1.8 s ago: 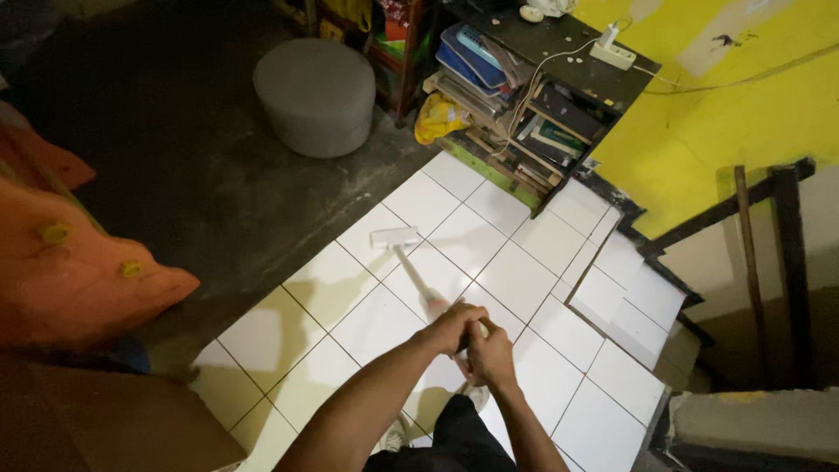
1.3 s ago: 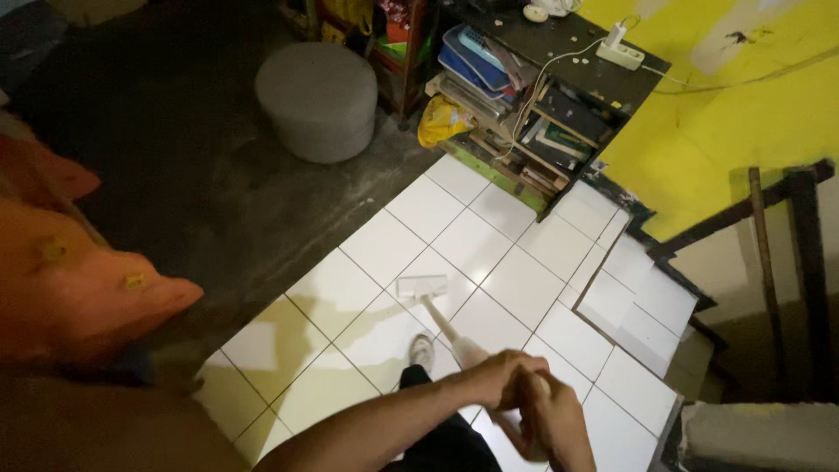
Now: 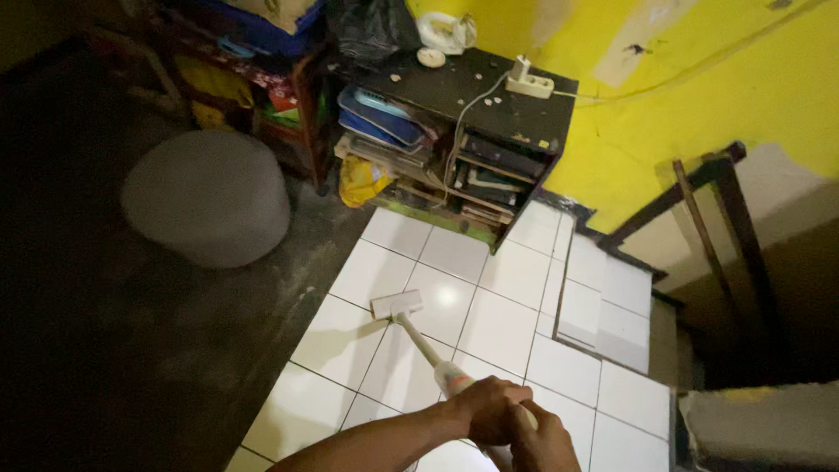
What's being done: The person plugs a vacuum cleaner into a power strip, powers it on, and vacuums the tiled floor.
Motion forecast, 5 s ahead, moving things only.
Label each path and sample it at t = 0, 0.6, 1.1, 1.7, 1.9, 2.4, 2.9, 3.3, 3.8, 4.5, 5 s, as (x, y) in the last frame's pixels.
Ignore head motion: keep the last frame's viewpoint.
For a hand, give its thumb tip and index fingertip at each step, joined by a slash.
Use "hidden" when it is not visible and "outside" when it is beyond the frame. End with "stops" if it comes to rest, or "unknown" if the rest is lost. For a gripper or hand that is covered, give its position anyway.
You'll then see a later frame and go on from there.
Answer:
white stick vacuum cleaner with orange trim: (446, 374) (403, 331) (369, 301) (419, 294) (419, 321) (419, 330) (420, 322) (421, 324) (417, 313) (421, 289) (428, 353)
left hand: (518, 428)/(514, 412) (445, 390)/(449, 376) (407, 367)/(415, 355) (431, 358)/(443, 352) (442, 385)/(457, 378) (446, 397)/(456, 393) (445, 386)/(453, 380) (440, 389)/(452, 383) (442, 376)/(451, 368) (446, 353)/(455, 345) (464, 422)/(471, 429)
right hand: (505, 419)/(502, 400) (442, 369)/(446, 370) (405, 342)/(413, 352) (425, 341)/(435, 342) (455, 364)/(452, 376) (450, 374)/(450, 387) (447, 357)/(445, 368) (449, 367)/(441, 379) (445, 346)/(438, 358) (428, 338)/(438, 336) (471, 403)/(469, 419)

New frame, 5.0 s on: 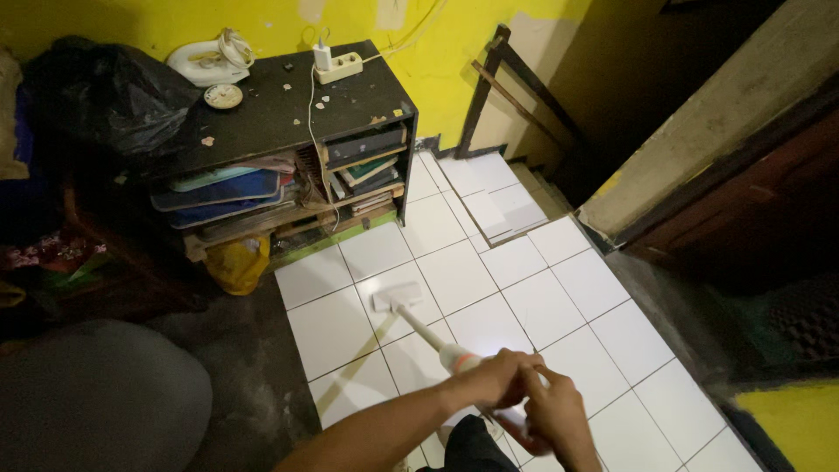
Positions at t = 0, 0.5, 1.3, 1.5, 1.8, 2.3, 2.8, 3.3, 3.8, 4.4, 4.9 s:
white stick vacuum cleaner with orange trim: (451, 357) (434, 326) (442, 302) (463, 302) (473, 296) (483, 229) (527, 248) (516, 212) (476, 160) (527, 193) (529, 199)
left hand: (526, 382)/(532, 380) (497, 338)/(499, 342) (483, 341)/(487, 342) (512, 345)/(518, 339) (528, 340)/(535, 339) (520, 261)/(519, 262) (586, 295)/(591, 286) (571, 254)/(573, 247) (522, 192)/(523, 184) (594, 225)/(592, 218) (589, 230)/(593, 217)
right hand: (524, 367)/(524, 374) (488, 343)/(487, 344) (478, 335)/(479, 336) (500, 338)/(507, 319) (528, 327)/(530, 333) (520, 249)/(519, 253) (588, 279)/(580, 287) (575, 236)/(572, 244) (521, 173)/(517, 182) (594, 209)/(585, 220) (593, 209)/(586, 224)

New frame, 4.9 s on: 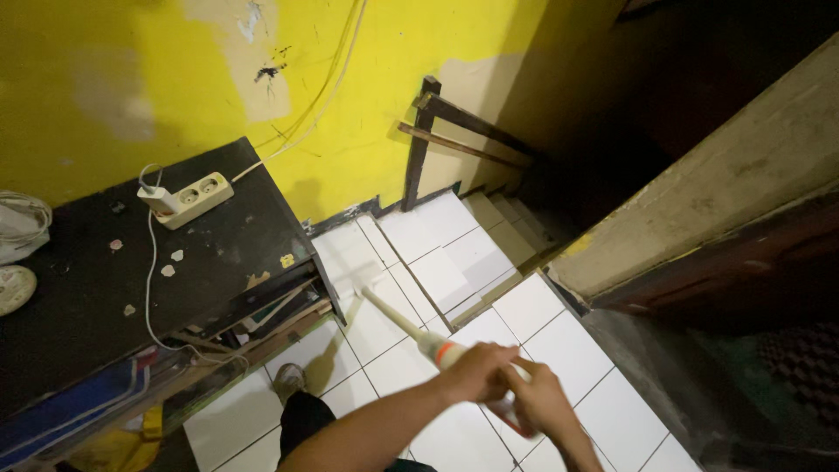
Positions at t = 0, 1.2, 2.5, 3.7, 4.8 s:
white stick vacuum cleaner with orange trim: (431, 344) (404, 297) (419, 338) (414, 338) (375, 306)
left hand: (507, 383)/(511, 365) (458, 332)/(461, 319) (483, 384)/(484, 368) (487, 366)/(486, 356) (432, 345)/(446, 324)
right hand: (505, 366)/(503, 375) (449, 315)/(454, 314) (478, 367)/(477, 368) (483, 357)/(478, 367) (429, 332)/(431, 331)

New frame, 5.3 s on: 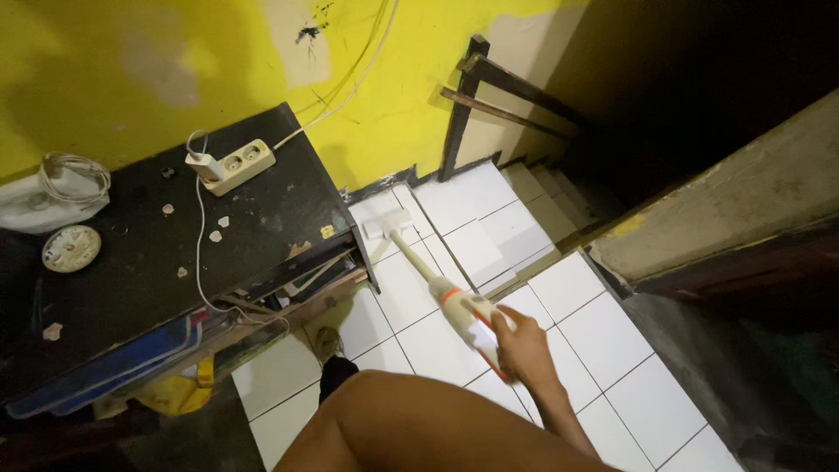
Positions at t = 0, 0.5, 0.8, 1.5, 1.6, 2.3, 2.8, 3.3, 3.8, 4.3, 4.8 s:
white stick vacuum cleaner with orange trim: (440, 288) (438, 277) (446, 274) (451, 265) (448, 262) (460, 289) (449, 281) (460, 280) (475, 303) (465, 272) (482, 291)
left hand: (636, 397)/(659, 381) (666, 414)/(693, 404) (749, 439)/(789, 438) (499, 319)/(513, 277) (492, 313)/(504, 276) (520, 332)/(527, 313) (509, 327)/(511, 309) (513, 320)/(523, 306) (536, 346)/(545, 328) (524, 313)/(529, 301) (545, 329)/(552, 316)
right hand: (496, 315)/(498, 311) (487, 305)/(484, 301) (495, 301)/(498, 297) (498, 289)/(496, 289) (492, 284)/(490, 283) (516, 319)/(503, 327) (505, 308)/(494, 321) (521, 305)/(507, 319) (548, 321)/(533, 341) (524, 291)/(509, 305) (555, 310)/(541, 329)

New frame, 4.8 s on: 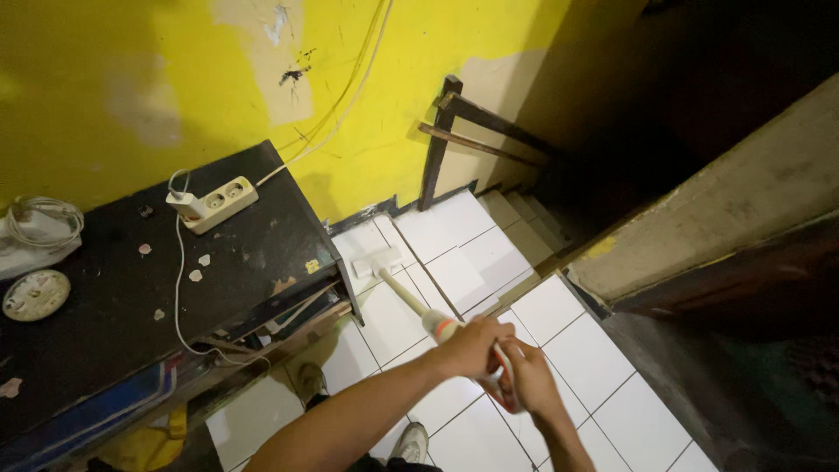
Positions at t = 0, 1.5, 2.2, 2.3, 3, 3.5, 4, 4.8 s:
white stick vacuum cleaner with orange trim: (435, 321) (423, 281) (424, 305) (421, 307) (436, 348) (464, 377) (454, 357) (470, 378)
left hand: (498, 358)/(505, 344) (492, 294)/(497, 280) (491, 334)/(500, 316) (488, 340)/(496, 320) (512, 399)/(516, 379) (555, 412)/(551, 396) (535, 408)/(528, 399) (560, 425)/(550, 416)
right hand: (506, 338)/(494, 358) (491, 274)/(483, 297) (493, 312)/(483, 331) (491, 317)/(481, 334) (519, 378)/(505, 397) (558, 386)/(543, 410) (530, 394)/(513, 404) (553, 408)/(537, 415)

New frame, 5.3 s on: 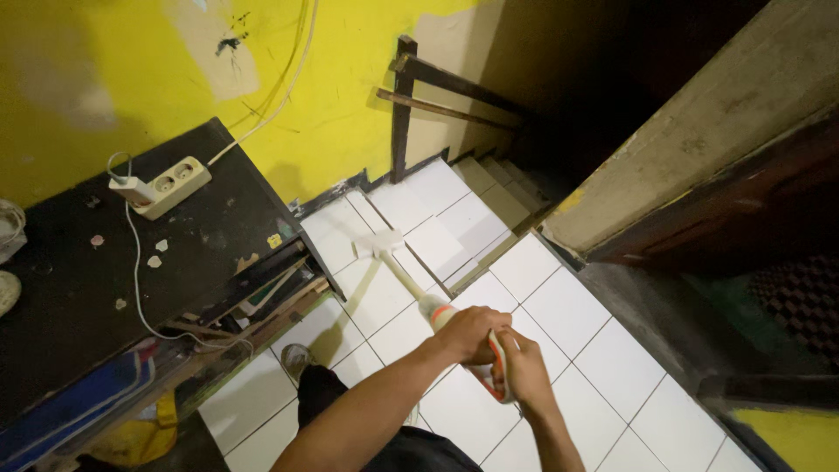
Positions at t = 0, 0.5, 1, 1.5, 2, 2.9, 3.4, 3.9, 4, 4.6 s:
white stick vacuum cleaner with orange trim: (431, 307) (432, 310) (455, 319) (453, 308) (466, 336) (435, 341) (396, 273) (416, 291) (423, 299) (394, 268)
left hand: (505, 350)/(499, 337) (505, 347)/(500, 336) (536, 362)/(538, 349) (533, 359)/(531, 348) (556, 375)/(552, 361) (522, 378)/(519, 362) (461, 309)/(461, 292) (487, 321)/(486, 306) (492, 331)/(492, 315) (459, 303)/(458, 286)
right hand: (503, 331)/(486, 344) (501, 331)/(488, 344) (541, 344)/(523, 359) (534, 345)/(516, 351) (557, 353)/(542, 368) (521, 352)/(511, 370) (455, 286)/(448, 307) (483, 295)/(475, 311) (492, 306)/(483, 323) (453, 281)/(444, 294)

